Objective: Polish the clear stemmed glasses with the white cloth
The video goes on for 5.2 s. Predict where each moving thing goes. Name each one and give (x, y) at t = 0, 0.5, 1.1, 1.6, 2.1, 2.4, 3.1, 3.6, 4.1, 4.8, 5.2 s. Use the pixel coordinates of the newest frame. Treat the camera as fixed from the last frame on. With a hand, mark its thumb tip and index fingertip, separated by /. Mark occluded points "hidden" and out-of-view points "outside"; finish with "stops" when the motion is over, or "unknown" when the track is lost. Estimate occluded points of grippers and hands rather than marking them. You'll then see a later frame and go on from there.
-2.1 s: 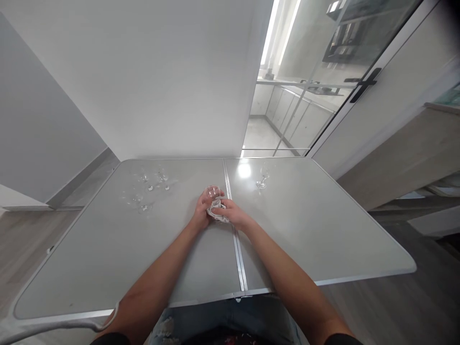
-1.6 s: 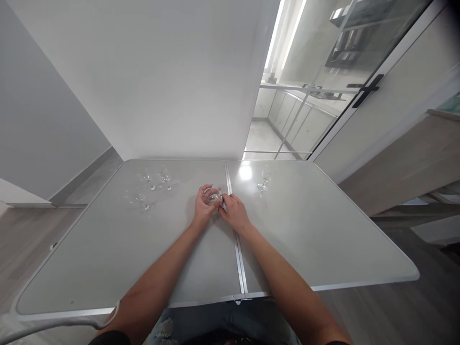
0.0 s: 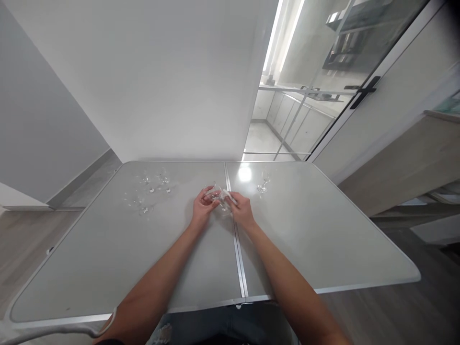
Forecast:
white cloth: (226, 199) (231, 199) (228, 200) (224, 205) (224, 204) (222, 207) (227, 205) (235, 200) (286, 205) (281, 200) (286, 214)
clear stemmed glass: (214, 196) (211, 198) (207, 199) (203, 197) (203, 199) (201, 197) (210, 198) (229, 192) (295, 191) (280, 183) (282, 183)
left hand: (219, 200)/(212, 188) (220, 200)/(214, 194) (219, 199)/(213, 198) (215, 197)/(209, 196) (215, 197)/(209, 196) (213, 195)/(206, 195) (217, 197)/(211, 197) (226, 203)/(225, 194) (221, 197)/(225, 204) stops
right hand: (228, 197)/(226, 198) (234, 191)/(231, 189) (231, 193)/(227, 191) (226, 197)/(222, 198) (226, 196)/(221, 194) (223, 198)/(219, 197) (226, 207)/(220, 197) (234, 198)/(231, 197) (289, 187)/(288, 191) (278, 186)/(280, 186) (283, 198)/(288, 196)

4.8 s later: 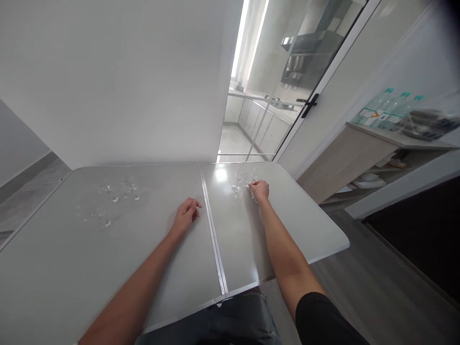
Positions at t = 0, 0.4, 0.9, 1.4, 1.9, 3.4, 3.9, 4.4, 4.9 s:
white cloth: (254, 197) (258, 210) (223, 208) (172, 205) (209, 214) (221, 253) (225, 230) (230, 206) (216, 193)
clear stemmed glass: (132, 188) (132, 188) (132, 188) (150, 187) (191, 198) (199, 195) (199, 195) (195, 194) (191, 192)
right hand: (251, 185)/(252, 185) (255, 196)/(259, 194) (147, 199)/(144, 187) (153, 184)/(158, 187) (202, 199)/(203, 202) (207, 226)/(203, 212) unknown

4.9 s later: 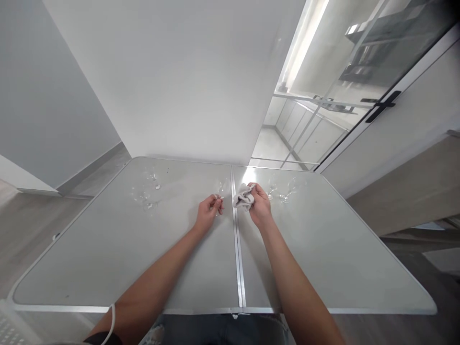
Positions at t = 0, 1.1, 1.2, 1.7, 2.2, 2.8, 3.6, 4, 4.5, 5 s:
white cloth: (246, 196) (241, 201) (240, 202) (238, 198) (238, 203) (239, 204) (241, 208) (236, 203) stops
clear stemmed glass: (221, 192) (218, 194) (217, 194) (231, 201) (234, 205) stops
left hand: (221, 201)/(222, 206) (223, 201)/(221, 201) (222, 201)/(221, 202) (227, 207)/(223, 210) (231, 212)/(225, 213) stops

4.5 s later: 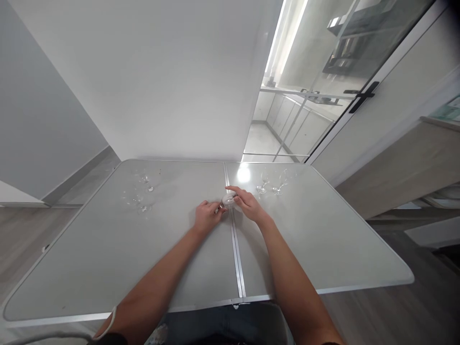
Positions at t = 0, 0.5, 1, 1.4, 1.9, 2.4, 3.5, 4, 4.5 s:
white cloth: (229, 199) (230, 200) (234, 201) (240, 203) (241, 204) (240, 203) (239, 192) (224, 193) (218, 191)
clear stemmed glass: (226, 201) (227, 202) (229, 201) (235, 202) (235, 204) (235, 203) (227, 198) (220, 193) (217, 199)
left hand: (225, 208)/(221, 212) (226, 209)/(221, 213) (227, 209)/(221, 213) (228, 209)/(222, 213) (229, 211)/(223, 214) (228, 211)/(223, 212) (224, 205)/(220, 211) (220, 200)/(219, 210) (220, 207)/(217, 215)
right hand: (233, 198)/(226, 191) (237, 195)/(229, 186) (240, 193)/(232, 184) (250, 186)/(236, 184) (249, 186)/(235, 186) (247, 186)/(234, 189) (249, 183)/(245, 185) (243, 187)/(226, 183) (221, 206)/(213, 203)

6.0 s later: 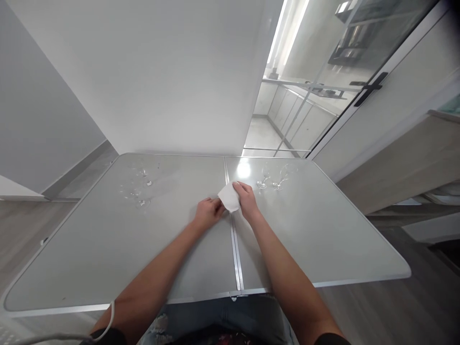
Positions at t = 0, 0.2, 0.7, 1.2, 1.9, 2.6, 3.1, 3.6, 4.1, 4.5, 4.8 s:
white cloth: (229, 197) (229, 191) (228, 188) (224, 190) (220, 195) (216, 199) (214, 202) (213, 201) (214, 202) (214, 208) (214, 204)
clear stemmed glass: (225, 200) (224, 196) (226, 195) (222, 191) (213, 188) (212, 189) (209, 189) stops
left hand: (224, 206)/(219, 211) (227, 204)/(221, 211) (228, 203)/(223, 209) (223, 198)/(223, 206) (219, 196)/(216, 194) (205, 186)/(213, 182) (205, 188)/(208, 181) (207, 188)/(206, 180) (208, 189)/(206, 181) (202, 187)/(209, 183) (207, 188)/(207, 181)
right hand: (235, 182)/(236, 192) (240, 181)/(233, 187) (238, 183)/(235, 183) (234, 184)/(225, 193) (223, 195)/(221, 190) unknown

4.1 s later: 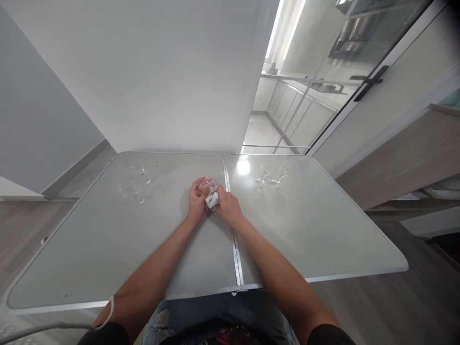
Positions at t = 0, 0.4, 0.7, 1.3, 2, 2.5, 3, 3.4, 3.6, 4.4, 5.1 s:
white cloth: (213, 199) (214, 206) (213, 201) (229, 191) (224, 190) stops
clear stemmed glass: (207, 187) (208, 189) (208, 187) (202, 188) (203, 191) (204, 195) (199, 193) stops
left hand: (207, 187)/(205, 179) (200, 185)/(208, 181) (205, 186)/(206, 179) (196, 183)/(195, 178) (216, 190)/(214, 188) (218, 192)/(215, 191) (216, 191)/(211, 190) stops
right hand: (215, 202)/(214, 195) (210, 197)/(210, 197) (215, 201)/(214, 195) (235, 183)/(238, 183) (226, 186)/(227, 186) (227, 185)/(223, 182) stops

